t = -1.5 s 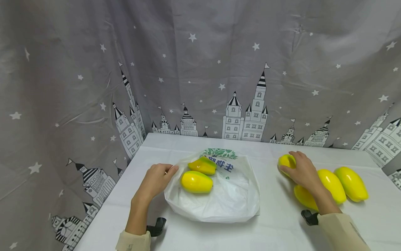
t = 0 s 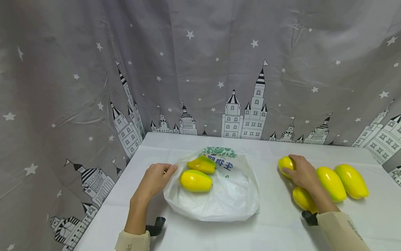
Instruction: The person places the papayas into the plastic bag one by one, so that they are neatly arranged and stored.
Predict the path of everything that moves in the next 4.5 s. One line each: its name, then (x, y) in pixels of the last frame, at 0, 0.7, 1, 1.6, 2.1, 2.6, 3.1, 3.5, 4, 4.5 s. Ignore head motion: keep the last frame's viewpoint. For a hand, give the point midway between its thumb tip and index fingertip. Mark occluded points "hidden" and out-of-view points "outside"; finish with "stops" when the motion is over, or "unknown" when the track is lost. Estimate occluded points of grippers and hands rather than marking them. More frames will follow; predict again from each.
yellow-green papaya: (289, 168) (288, 172) (286, 175) (278, 174) (270, 179) (263, 182) (253, 185) (246, 187) (241, 189) (229, 190)
right hand: (278, 162) (276, 166) (275, 168) (267, 169) (260, 173) (253, 176) (243, 179) (235, 182) (229, 184) (215, 188)

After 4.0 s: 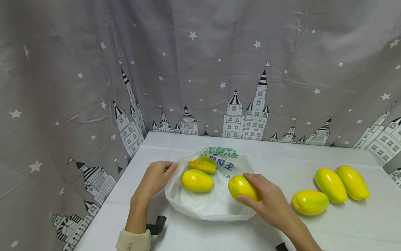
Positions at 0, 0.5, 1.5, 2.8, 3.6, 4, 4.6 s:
yellow-green papaya: (242, 189) (230, 190) (197, 192) (193, 199) stops
right hand: (231, 184) (217, 188) (188, 190) (185, 194) (188, 198) stops

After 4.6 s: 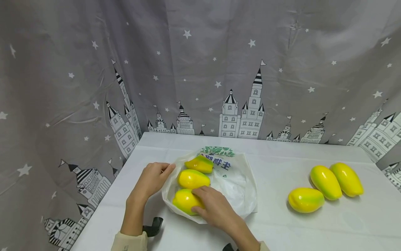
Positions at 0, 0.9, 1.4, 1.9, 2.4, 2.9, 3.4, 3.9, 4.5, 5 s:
right hand: (183, 200) (186, 198) (191, 195) (205, 185) (221, 184) (248, 191) (275, 195) (287, 200) (290, 198) (292, 196)

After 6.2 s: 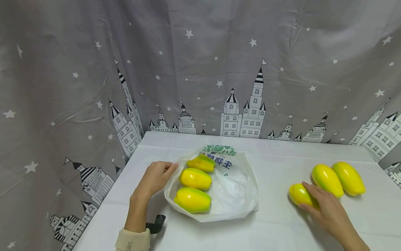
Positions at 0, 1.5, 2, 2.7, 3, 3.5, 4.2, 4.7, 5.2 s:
yellow-green papaya: (304, 197) (268, 187) (248, 182) (230, 172) (227, 168) stops
right hand: (293, 194) (257, 185) (238, 181) (218, 172) (215, 168) stops

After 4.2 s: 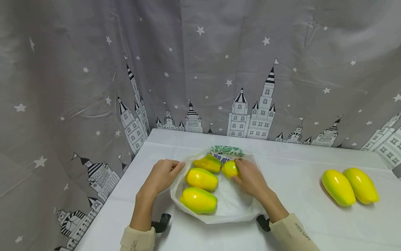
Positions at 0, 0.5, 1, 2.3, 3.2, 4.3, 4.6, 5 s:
right hand: (225, 167) (225, 168) (225, 168) (241, 176) (303, 163) (321, 178) stops

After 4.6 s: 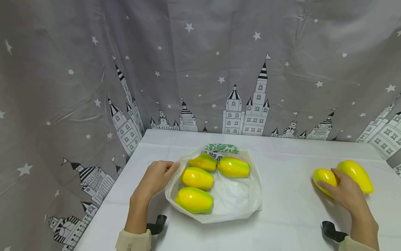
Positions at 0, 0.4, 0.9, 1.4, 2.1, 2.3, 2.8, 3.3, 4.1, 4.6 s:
yellow-green papaya: (327, 183) (327, 183) (326, 182) (321, 176) (295, 167) (281, 168) (249, 176) (233, 180) (230, 181) (231, 182)
right hand: (317, 174) (317, 174) (316, 174) (310, 168) (284, 160) (270, 162) (236, 172) (222, 176) (219, 179) (220, 179)

